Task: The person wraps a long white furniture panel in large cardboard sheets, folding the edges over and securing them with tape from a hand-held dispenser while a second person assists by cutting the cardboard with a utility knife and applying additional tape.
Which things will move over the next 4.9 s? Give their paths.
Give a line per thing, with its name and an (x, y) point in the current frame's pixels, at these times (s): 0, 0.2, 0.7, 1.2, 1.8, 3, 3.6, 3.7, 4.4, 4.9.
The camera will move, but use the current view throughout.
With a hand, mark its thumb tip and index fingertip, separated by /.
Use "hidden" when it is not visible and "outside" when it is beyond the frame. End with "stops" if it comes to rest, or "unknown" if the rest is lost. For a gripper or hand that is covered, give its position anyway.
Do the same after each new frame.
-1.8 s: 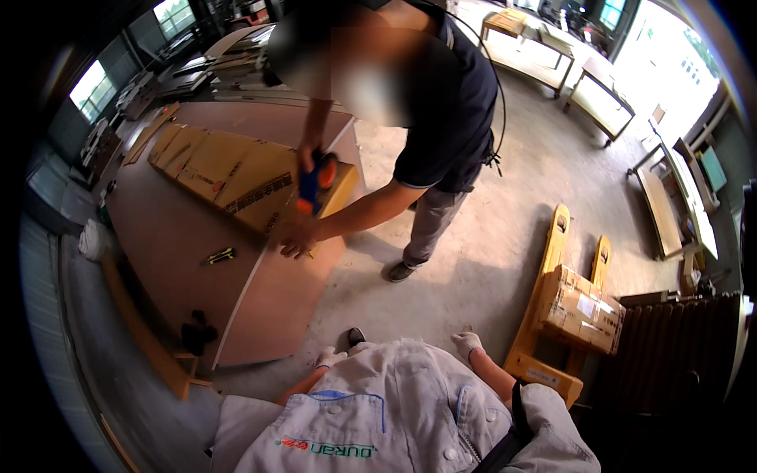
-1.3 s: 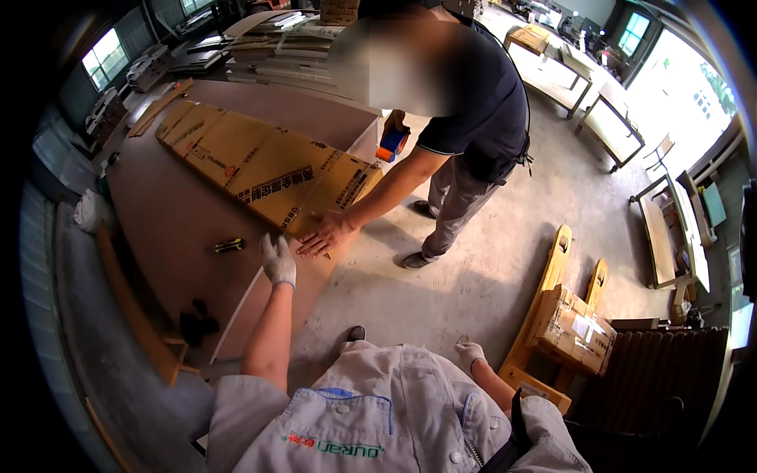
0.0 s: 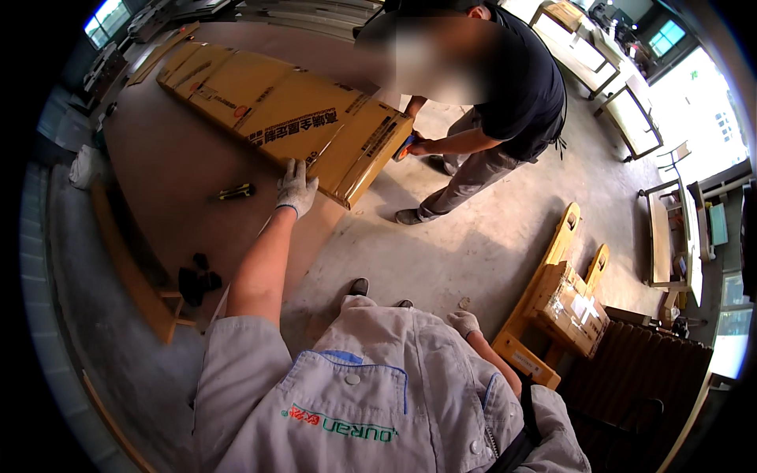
long cardboard-wrapped panel: (284, 116) (284, 116) (284, 116) (284, 116) (284, 116) (280, 51) (285, 48) (283, 47) (263, 51) (269, 50)
left hand: (316, 181)/(300, 163) (307, 223)/(291, 210) (324, 327)/(316, 327) (343, 286)/(332, 282) (337, 223)/(329, 227) (308, 175)/(313, 187) (312, 165)/(308, 179) (324, 160)/(317, 172) (330, 181)/(323, 187) (328, 166)/(324, 175)
right hand: (448, 316)/(451, 318) (450, 312)/(453, 314) (453, 309)/(459, 307) (455, 305)/(459, 306) (464, 318)/(466, 321) (384, 124)/(382, 131) (389, 121)/(390, 133) (398, 118)/(398, 130) (416, 151)/(415, 159) (409, 133)/(407, 142)

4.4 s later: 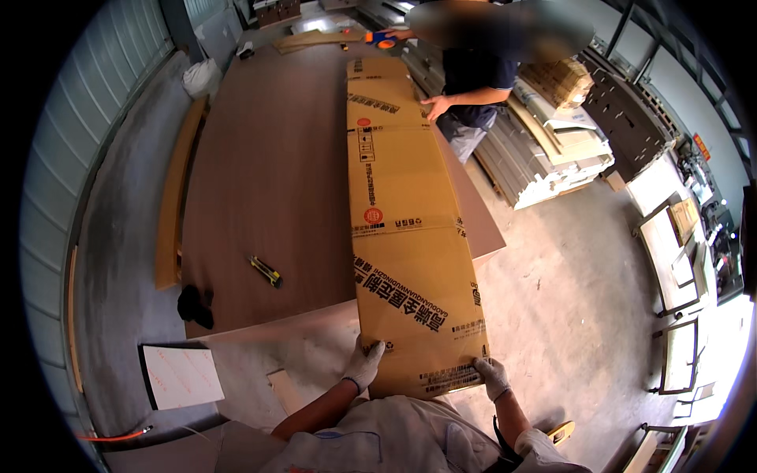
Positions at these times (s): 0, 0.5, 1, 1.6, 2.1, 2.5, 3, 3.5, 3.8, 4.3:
long cardboard-wrapped panel: (400, 201) (405, 199) (409, 204) (362, 217) (341, 209) (343, 196) (357, 177) (376, 176) (376, 186) (369, 198)
yellow and black utility knife: (266, 271) (266, 271) (266, 271) (244, 272) (223, 318) (216, 266) (224, 201) (304, 198) (308, 199) (299, 181)
left hand: (384, 341)/(376, 333) (393, 320)/(385, 317) (381, 360)/(385, 365) (267, 278)/(255, 278) (242, 327)/(232, 322) (228, 283)/(220, 281) (225, 216)/(221, 217) (297, 222)/(289, 218) (301, 230)/(292, 220) (293, 208)/(290, 197)
right hand: (478, 358)/(473, 358) (486, 333)/(479, 334) (473, 326)/(466, 328) (388, 353)/(384, 349) (287, 349)/(296, 365) (302, 299)/(303, 309) (450, 213)/(454, 214) (432, 177)/(439, 164) (416, 149)/(431, 157) (446, 195)/(457, 208)

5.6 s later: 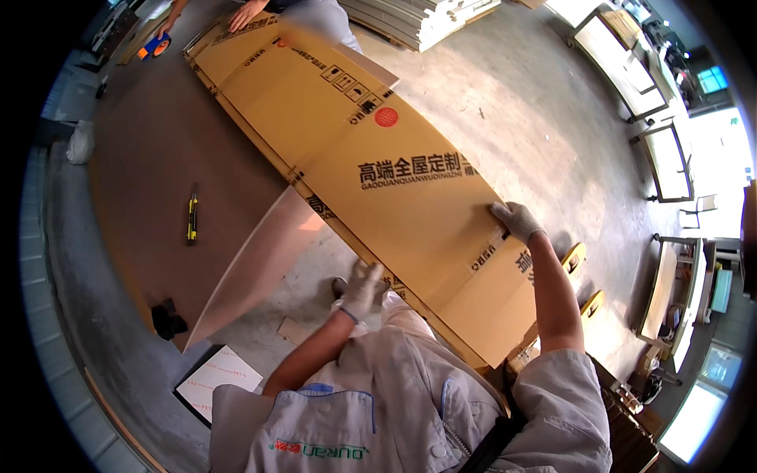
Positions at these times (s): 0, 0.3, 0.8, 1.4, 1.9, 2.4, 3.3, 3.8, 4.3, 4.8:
long cardboard-wrapped panel: (367, 166) (370, 154) (354, 130) (339, 97) (396, 122) (415, 143) (404, 133) (409, 128) (394, 118) (388, 111)
yellow and black utility knife: (192, 218) (192, 218) (192, 218) (192, 218) (382, 300) (516, 316) hidden hidden (575, 275) (540, 209)
left hand: (372, 265)/(364, 254) (409, 265)/(410, 259) (405, 258)/(405, 251) (236, 212)/(214, 206) (372, 321)/(360, 305) (420, 264)/(459, 232) (419, 248)/(442, 225) (423, 253)/(441, 226) (441, 234)/(430, 185) (442, 234)/(424, 183)
right hand: (492, 205)/(497, 219) (510, 221)/(510, 231) (504, 206)/(501, 217) (450, 233)/(461, 204) (380, 328)/(391, 305) (478, 319)/(481, 307) (461, 282)/(453, 278) (450, 271)/(441, 260) (542, 260)/(540, 252) (511, 208)/(509, 200)

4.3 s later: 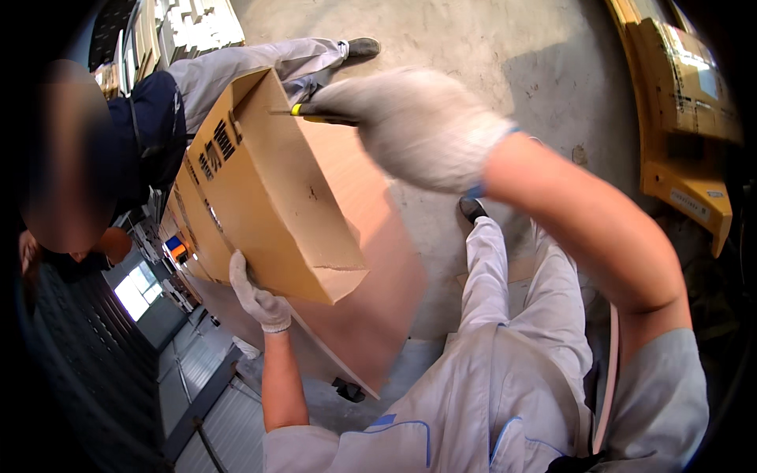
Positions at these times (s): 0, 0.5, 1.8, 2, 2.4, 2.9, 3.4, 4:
long cardboard-wrapped panel: (219, 219) (213, 225) (218, 223) (221, 222) (216, 222) (211, 228) (210, 233) (217, 230)
yellow and black utility knife: (317, 114) (247, 118) hidden hidden hidden hidden (234, 121) hidden
left hand: (261, 291)/(238, 257) (268, 283)/(240, 255) (272, 272)/(247, 253) (276, 272)/(249, 252) (273, 271)/(248, 252) (274, 272)/(250, 254) (273, 274)/(249, 256) (257, 259)/(248, 245)
right hand: (356, 120)/(341, 116) (268, 150)/(267, 138) (287, 131)/(291, 130) (273, 144)/(277, 127) (298, 132)/(301, 125) (305, 114)/(306, 108) (321, 121)/(336, 109) (383, 242)/(382, 240)

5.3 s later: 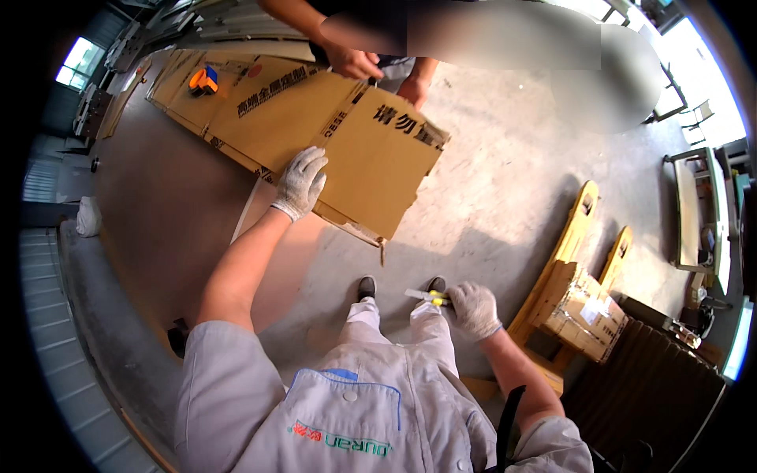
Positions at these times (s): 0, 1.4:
long cardboard-wrapped panel: (296, 124) (211, 135)
yellow and black utility knife: (435, 298) (259, 268)
left hand: (322, 177)/(325, 159) (229, 263)/(233, 258)
right hand: (448, 304)/(450, 295) (293, 311)/(290, 279)

